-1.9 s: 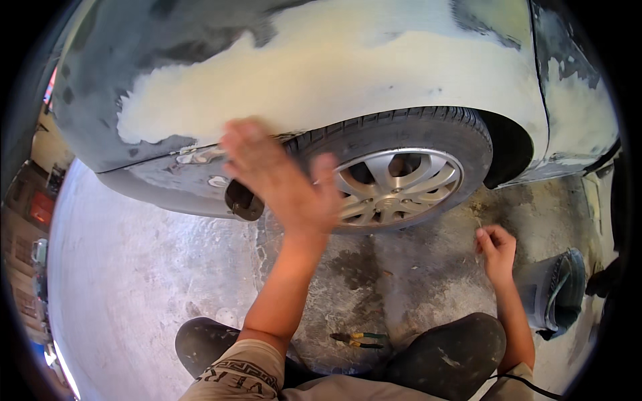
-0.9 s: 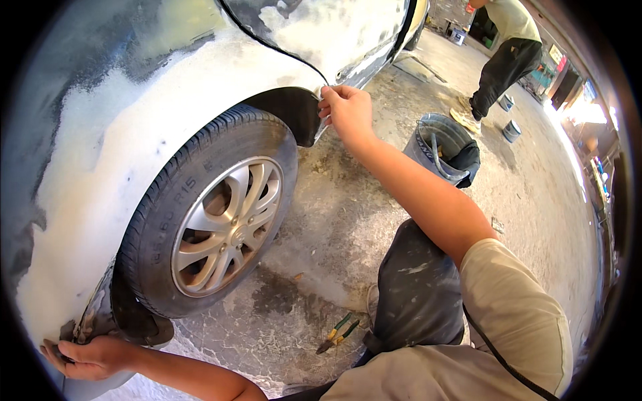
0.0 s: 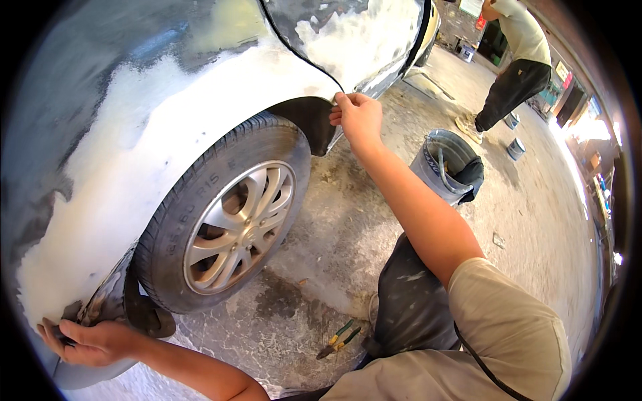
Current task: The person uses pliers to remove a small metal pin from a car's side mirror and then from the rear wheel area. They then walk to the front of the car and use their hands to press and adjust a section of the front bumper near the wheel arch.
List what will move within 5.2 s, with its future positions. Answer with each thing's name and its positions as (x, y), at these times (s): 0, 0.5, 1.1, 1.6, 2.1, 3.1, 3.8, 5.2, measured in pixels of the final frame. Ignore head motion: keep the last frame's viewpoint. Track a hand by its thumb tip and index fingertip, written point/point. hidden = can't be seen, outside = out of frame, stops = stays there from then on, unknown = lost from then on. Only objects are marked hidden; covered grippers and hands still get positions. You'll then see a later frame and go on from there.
small bent metal pin: (334, 101) (326, 91) (208, 189) (149, 223) (137, 218) (140, 206) (133, 230) hidden
left hand: (59, 325)/(42, 317) (59, 326)/(44, 320) (58, 325)/(41, 322) (60, 316)/(45, 312) (68, 310)/(57, 304) (68, 311)/(58, 304) (61, 319)/(47, 311) (214, 183)/(155, 156)
right hand: (339, 95)/(336, 102) (325, 93)/(325, 100) (214, 192)/(214, 195) (150, 231)/(160, 223) (138, 224)/(149, 216) (140, 208)/(145, 204) (139, 231)/(141, 228) (330, 306)/(335, 293)

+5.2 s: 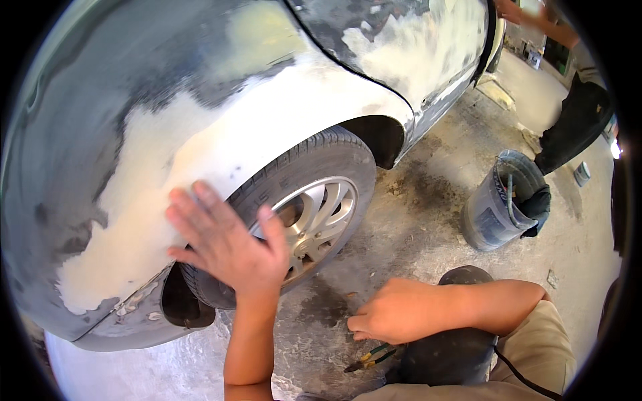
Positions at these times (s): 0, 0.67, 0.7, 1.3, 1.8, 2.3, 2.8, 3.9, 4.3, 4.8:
small bent metal pin: hidden hidden hidden hidden hidden (403, 219) (447, 190) (339, 270) (353, 286) (360, 284)
left hand: (261, 206)/(197, 179) (393, 148)/(397, 108) (394, 148)/(398, 109) (397, 153)/(403, 118) (378, 152)/(382, 113) (291, 190)/(253, 157) (253, 236)/(206, 215) (233, 246)/(171, 245) (285, 218)/(235, 187) (235, 236)/(160, 237)
right hand: (363, 337)/(372, 325) (403, 355)/(402, 349) (404, 354)/(403, 348) (408, 352)/(408, 345) (367, 323)/(366, 312) (421, 224)/(408, 226) (466, 201)/(441, 197) (340, 278)/(348, 275) (357, 290)/(365, 283) (362, 290)/(372, 284)

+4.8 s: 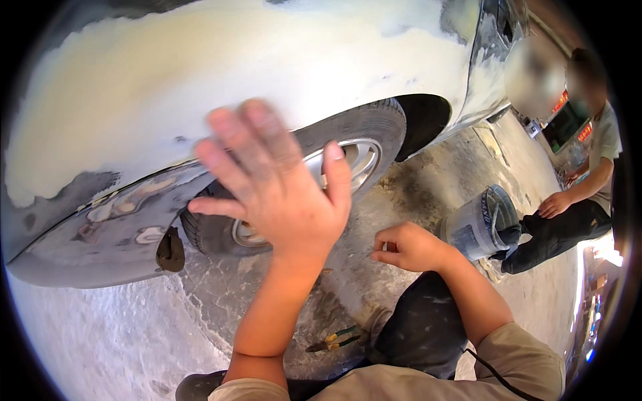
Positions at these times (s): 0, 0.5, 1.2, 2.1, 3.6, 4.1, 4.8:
left hand: (335, 145)/(251, 99) (438, 205)/(437, 162) (365, 197)/(353, 226) (344, 201)/(351, 213) (419, 129)/(441, 93) (363, 239)/(363, 226) (314, 298)/(304, 292)
right hand: (375, 257)/(383, 254) (379, 256)/(373, 242) (385, 249)/(367, 205) (380, 252)/(359, 193) (402, 295)/(379, 275) (444, 231)/(437, 227) (474, 336)/(477, 340)

